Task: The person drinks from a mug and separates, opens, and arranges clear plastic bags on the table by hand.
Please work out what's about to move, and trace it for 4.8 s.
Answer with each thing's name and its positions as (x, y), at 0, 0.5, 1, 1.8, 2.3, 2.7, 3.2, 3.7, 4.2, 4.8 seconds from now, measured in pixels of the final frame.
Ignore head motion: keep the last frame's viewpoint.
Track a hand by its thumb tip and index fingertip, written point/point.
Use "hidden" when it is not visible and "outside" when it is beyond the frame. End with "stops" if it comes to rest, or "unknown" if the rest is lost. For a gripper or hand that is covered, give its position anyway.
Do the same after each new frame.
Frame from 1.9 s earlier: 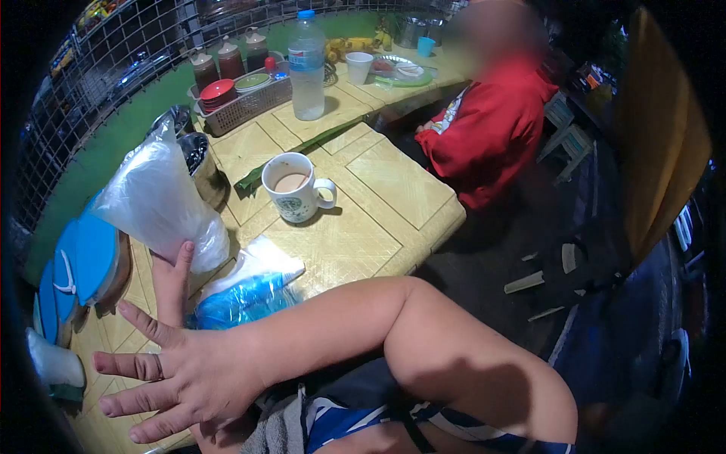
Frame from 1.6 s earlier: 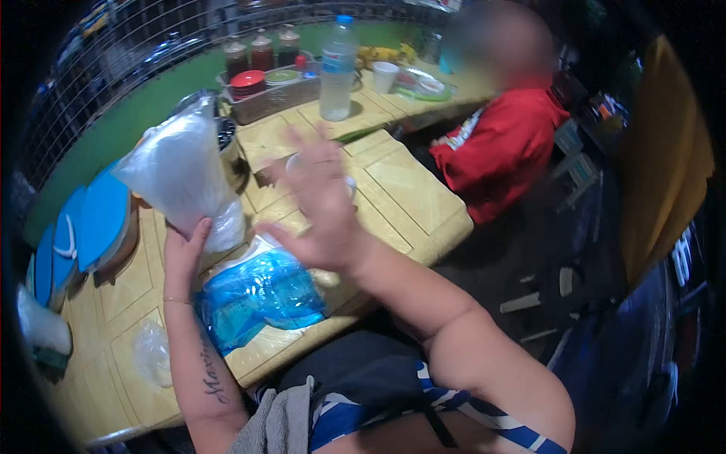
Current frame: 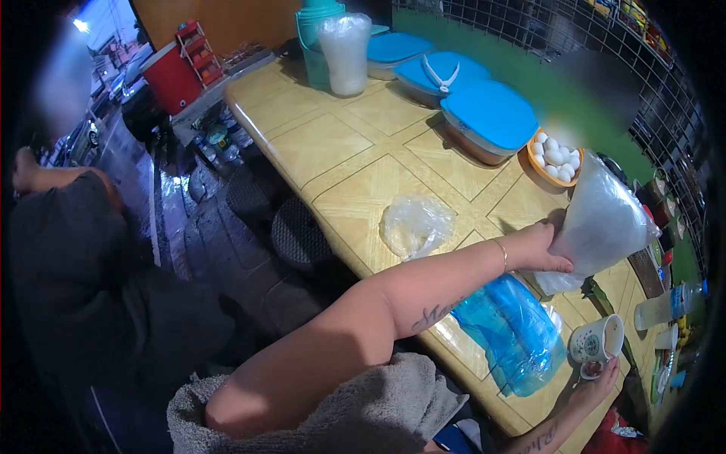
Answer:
left hand: (569, 272)/(559, 226) (569, 272)/(546, 237) (569, 273)/(546, 240) (571, 273)/(544, 243) (572, 273)/(573, 227) (569, 267)/(570, 210) (504, 222)/(498, 203) (517, 241)/(516, 231) (525, 251)/(524, 245) (523, 254)/(523, 250)
right hand: (615, 361)/(612, 353) (611, 361)/(612, 354) (598, 369)/(609, 351) (613, 359)/(607, 349) (613, 358)/(604, 351) (613, 358)/(599, 367) stops

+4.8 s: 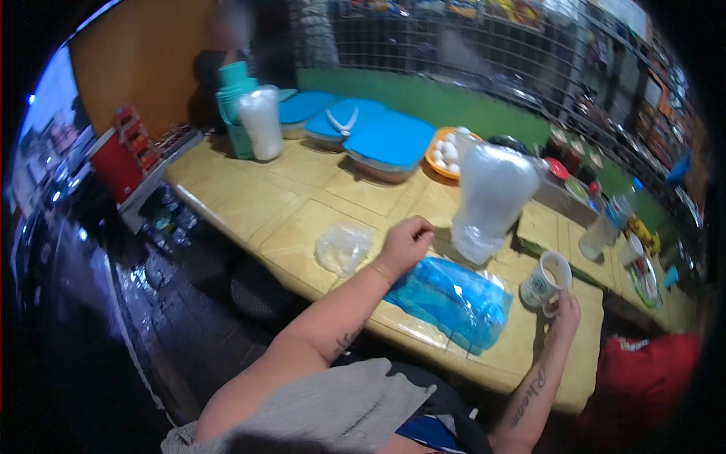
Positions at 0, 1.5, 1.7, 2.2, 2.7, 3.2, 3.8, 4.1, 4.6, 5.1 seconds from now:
left hand: (431, 235)/(431, 232) (463, 230)/(461, 211) (466, 232)/(462, 212) (464, 234)/(460, 212) (464, 233)/(459, 211) (462, 228)/(455, 200) outside outside (429, 19)/outside (443, 212)/(444, 211)

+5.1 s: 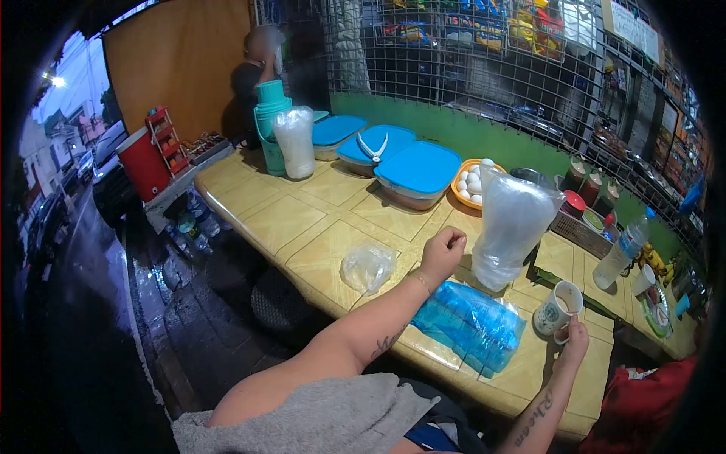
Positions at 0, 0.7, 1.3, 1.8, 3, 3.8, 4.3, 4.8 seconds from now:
left hand: (465, 239)/(466, 239) (476, 259)/(476, 256) stops

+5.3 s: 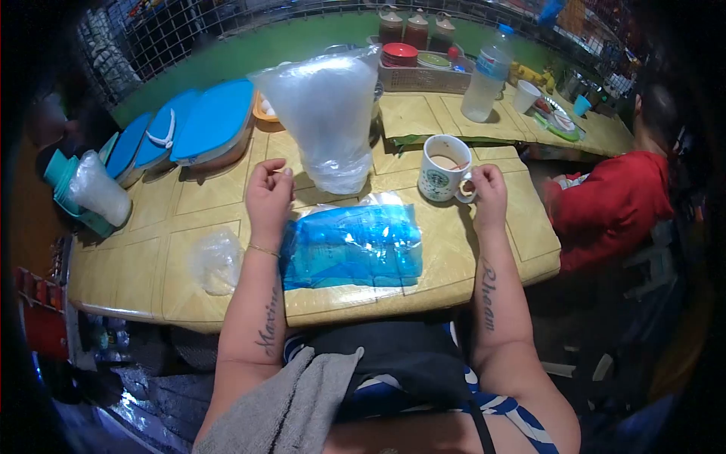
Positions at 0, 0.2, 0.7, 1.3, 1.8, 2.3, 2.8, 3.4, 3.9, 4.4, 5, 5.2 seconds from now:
left hand: (287, 169)/(284, 164) (295, 171)/(294, 166) (301, 177)/(302, 173) (308, 180)/(308, 178) (311, 182)/(310, 180) (314, 182)/(311, 180) (314, 183)/(313, 180) (315, 183)/(313, 181) (315, 184)/(313, 180) (314, 183)/(313, 180) (151, 168)/(161, 150) (28, 222)/(36, 201)
right hand: (473, 169)/(475, 174) (478, 168)/(481, 165) (457, 174)/(465, 161) stops

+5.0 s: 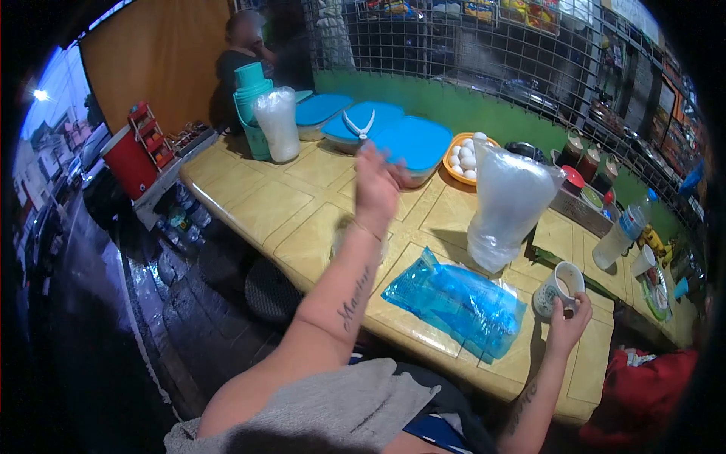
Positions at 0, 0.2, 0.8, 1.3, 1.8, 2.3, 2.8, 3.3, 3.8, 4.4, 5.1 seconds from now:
left hand: (372, 150)/(384, 144) (251, 91)/(257, 85) (314, 260)/(375, 177) (322, 127)/(366, 98) (467, 207)/(466, 195) (463, 216)/(463, 216) (471, 232)/(468, 233) (474, 232)/(471, 235) (475, 235)/(472, 237) stops
right hand: (559, 301)/(577, 293) (559, 305)/(578, 294) (559, 305)/(578, 294) (559, 301)/(580, 290) (557, 302)/(577, 292) (577, 299)/(592, 298) (597, 317)/(597, 323) (607, 301)/(612, 310) (604, 300)/(610, 307) (599, 303)/(603, 309) (611, 302)/(614, 315)

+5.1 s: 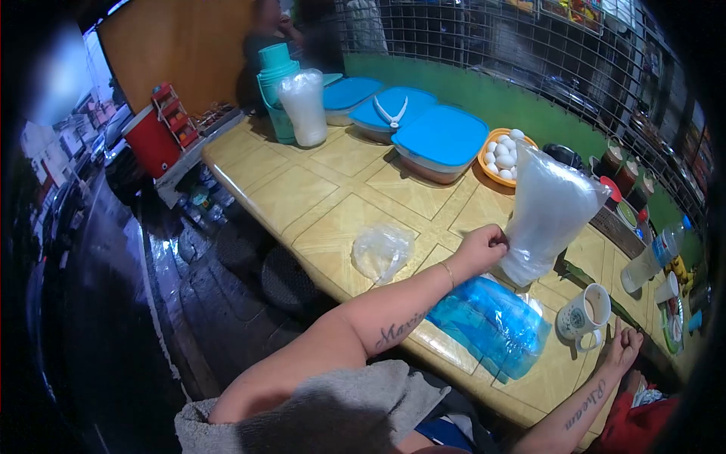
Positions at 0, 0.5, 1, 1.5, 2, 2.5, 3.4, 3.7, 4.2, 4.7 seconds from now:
left hand: (504, 249)/(504, 246) (506, 249)/(505, 245) (505, 249)/(505, 245) (486, 213)/(461, 167) (495, 231)/(486, 198) (499, 240)/(496, 217) (505, 249)/(505, 239) stops
right hand: (632, 330)/(632, 344) (638, 330)/(638, 339) (636, 329)/(637, 333) (635, 326)/(635, 330) (632, 323)/(633, 331) (633, 323)/(634, 326) (630, 303)/(627, 307) (602, 308)/(607, 313) (593, 314)/(601, 322) (586, 324)/(602, 322)

